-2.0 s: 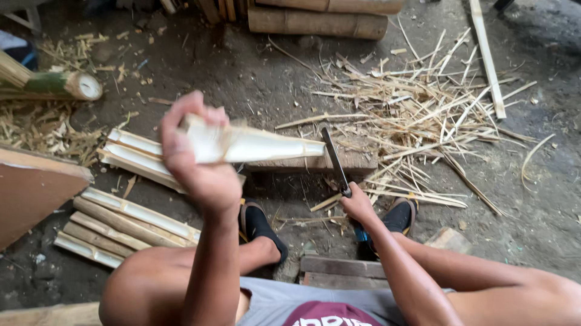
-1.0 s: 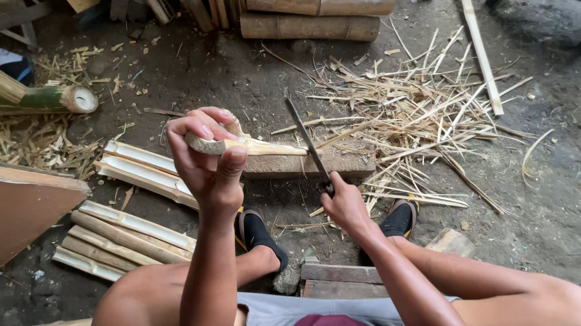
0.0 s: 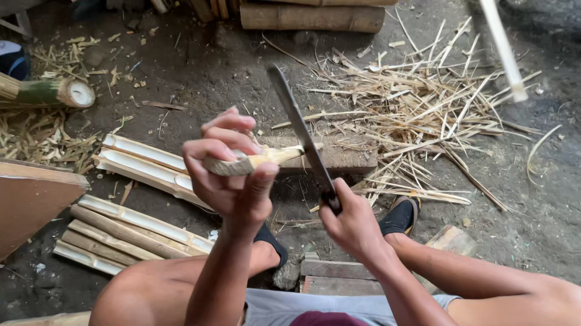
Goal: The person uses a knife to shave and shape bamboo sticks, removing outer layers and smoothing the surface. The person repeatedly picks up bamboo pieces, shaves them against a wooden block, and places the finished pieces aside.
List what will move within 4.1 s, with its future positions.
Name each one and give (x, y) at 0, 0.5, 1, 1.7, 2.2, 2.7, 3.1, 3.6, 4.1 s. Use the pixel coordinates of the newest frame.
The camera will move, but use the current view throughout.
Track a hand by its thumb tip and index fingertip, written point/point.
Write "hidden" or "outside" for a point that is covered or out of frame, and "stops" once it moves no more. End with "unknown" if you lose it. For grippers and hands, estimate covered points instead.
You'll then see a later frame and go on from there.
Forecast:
long knife with black handle: (307, 143) (300, 139) (312, 142) (307, 134) (310, 138) (333, 158) (381, 156) (354, 171) (284, 163)
split bamboo slat: (263, 158) (272, 156) (265, 144) (258, 129) (260, 122) (274, 119) (303, 219) (256, 87) (271, 167)
left hand: (272, 172)/(233, 154) (271, 166)/(233, 153) (256, 142)/(223, 135) (256, 132)/(222, 124) (245, 117)/(217, 114) (255, 104)/(225, 99) (326, 164)/(336, 169) (299, 104)/(301, 112) (269, 158)/(252, 154)
right hand: (328, 211)/(334, 204) (317, 197)/(326, 189) (324, 186)/(331, 176) (329, 203)/(334, 195) (328, 191)/(335, 184) (338, 190)/(345, 182) (366, 190)/(373, 187) (351, 207)/(358, 200) (313, 211)/(320, 204)

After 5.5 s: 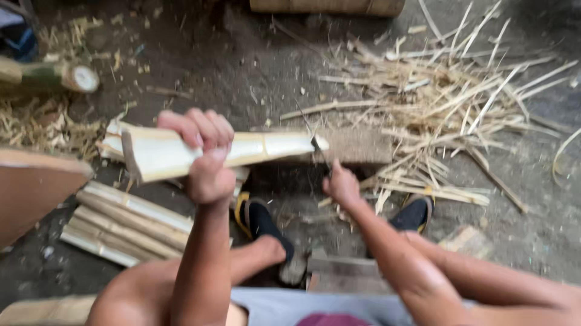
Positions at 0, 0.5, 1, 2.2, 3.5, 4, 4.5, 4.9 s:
long knife with black handle: (318, 145) (328, 156) (306, 145) (322, 154) (287, 141) (283, 131) (316, 140) (300, 122)
split bamboo slat: (231, 149) (235, 153) (233, 145) (234, 148) (232, 158) (229, 143) (226, 139) (221, 135)
left hand: (216, 151)/(194, 138) (219, 150)/(197, 137) (219, 141)/(196, 133) (220, 141)/(197, 133) (214, 150)/(222, 155) (204, 136)/(213, 142) (199, 120)/(209, 129) (194, 126)/(204, 136)
right hand: (324, 179)/(330, 164) (332, 187)/(340, 178) (319, 194)/(327, 185) (328, 193)/(335, 184) (312, 199)/(322, 191) (315, 178)/(323, 174) (327, 175)/(332, 163) (324, 191)/(330, 182)

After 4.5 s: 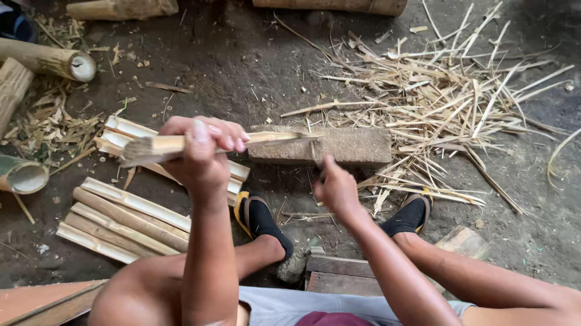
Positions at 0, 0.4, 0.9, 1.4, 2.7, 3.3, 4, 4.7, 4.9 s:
long knife with black handle: (313, 147) (298, 128) (289, 159) (295, 135) (327, 134) (343, 162) (314, 156) (318, 137) (333, 144)
split bamboo slat: (225, 143) (220, 139) (224, 148) (218, 141) (214, 130) (248, 130) (243, 126) (238, 109) (236, 97)
left hand: (199, 125)/(208, 133) (194, 130)/(204, 140) (181, 126)/(192, 135) (187, 131)/(198, 140) (154, 106)/(177, 124) (230, 127)/(224, 104) (240, 121)/(223, 121) (230, 91)/(220, 91) (225, 79)/(214, 76)
right hand: (323, 180)/(328, 169) (320, 196)/(326, 187) (313, 196)/(318, 187) (317, 192)/(324, 186) (332, 173)/(338, 163) (348, 197)/(352, 190) (319, 186)/(327, 182) (330, 181)/(337, 174) (336, 182)/(344, 173)

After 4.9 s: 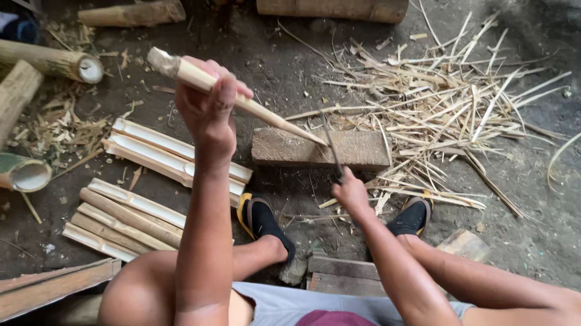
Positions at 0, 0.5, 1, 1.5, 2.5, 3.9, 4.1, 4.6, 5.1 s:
long knife with black handle: (332, 149) (308, 137) (323, 144) (337, 155) (304, 130) (333, 155) (290, 135) (297, 144) (324, 159)
split bamboo slat: (241, 101) (249, 124) (246, 115) (240, 124) (229, 111) (230, 122) (233, 122) (231, 125) (234, 113)
left hand: (231, 83)/(220, 81) (256, 108)/(239, 111) (234, 95)/(214, 94) (222, 96)/(207, 95) (206, 86)/(182, 85) (219, 103)/(219, 103) (247, 109)/(237, 113) (234, 118)/(226, 126) (231, 97)/(226, 104)
right hand: (335, 187)/(343, 178) (321, 187)/(329, 182) (328, 182)/(338, 170) (342, 185)/(348, 176) (316, 183)/(324, 170) (344, 191)/(350, 183) (317, 200)/(323, 193) (324, 202)/(331, 195) (335, 193)/(342, 184)

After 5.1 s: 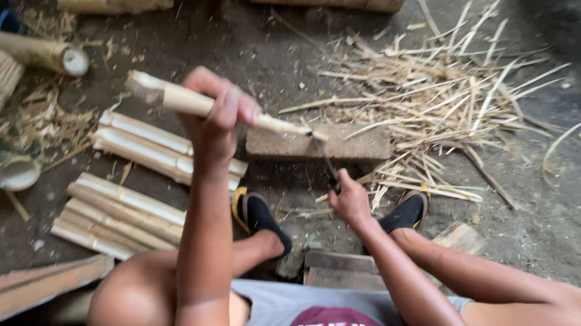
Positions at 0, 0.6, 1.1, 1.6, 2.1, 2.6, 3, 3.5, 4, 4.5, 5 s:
long knife with black handle: (324, 156) (315, 152) (231, 134) (136, 213) (111, 274) (68, 298) (75, 279) (90, 252) (88, 249) (120, 217) (151, 165)
split bamboo slat: (231, 110) (223, 101) (161, 152) (108, 267) (129, 313) (132, 308) (128, 301) (136, 280) (97, 286) (77, 260) (77, 260)
split bamboo slat with loose sliver: (159, 158) (159, 158) (159, 158) (159, 158) (159, 158) (159, 158) (159, 158) (159, 158) (159, 158) (159, 158) (75, 174)
brown wooden door panel: (51, 283) (51, 283) (51, 283) (51, 283) (51, 283) outside outside outside outside stops
left hand: (229, 94)/(223, 101) (254, 109)/(253, 115) (183, 142)/(179, 144) (166, 251)/(159, 248) (189, 289)/(182, 291) (195, 288)/(186, 288) (194, 284)/(184, 283) (195, 275)/(167, 282) (159, 277)/(145, 283) (151, 233)/(143, 232) (191, 180)/(194, 189)
right hand: (334, 190)/(342, 181) (317, 190)/(325, 177) (250, 182)/(252, 162) (180, 231)/(170, 211) (159, 263)/(144, 255) (113, 288)/(100, 283) (117, 276)/(106, 264) (133, 255)/(124, 240) (130, 256)/(125, 238) (146, 231)/(143, 214) (174, 190)/(179, 175)

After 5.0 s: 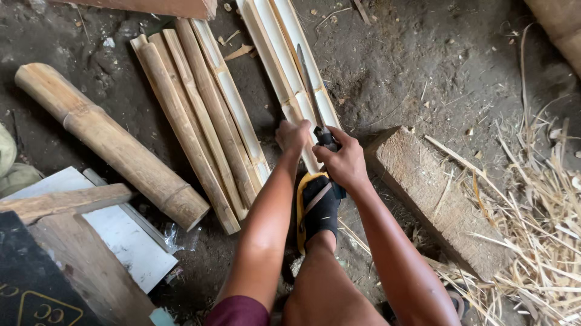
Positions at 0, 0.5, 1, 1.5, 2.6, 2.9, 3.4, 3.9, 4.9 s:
long knife with black handle: (313, 100) (433, 130) (549, 218) (523, 250) (498, 220) (505, 222) (526, 199) (466, 199) (565, 252)
split bamboo slat with loose sliver: (280, 77) (354, 94) (574, 122) outside outside outside outside outside outside
left hand: (306, 122)/(297, 130) (372, 146)/(358, 122) (580, 162)/outside outside outside outside outside outside outside
right hand: (317, 148)/(325, 130) (410, 188)/(418, 167) (491, 266)/(508, 245) (468, 304)/(487, 298) (453, 311)/(471, 316) (450, 285)/(465, 283) (468, 291)/(486, 292) (433, 258)/(445, 260) (480, 322)/(499, 318)

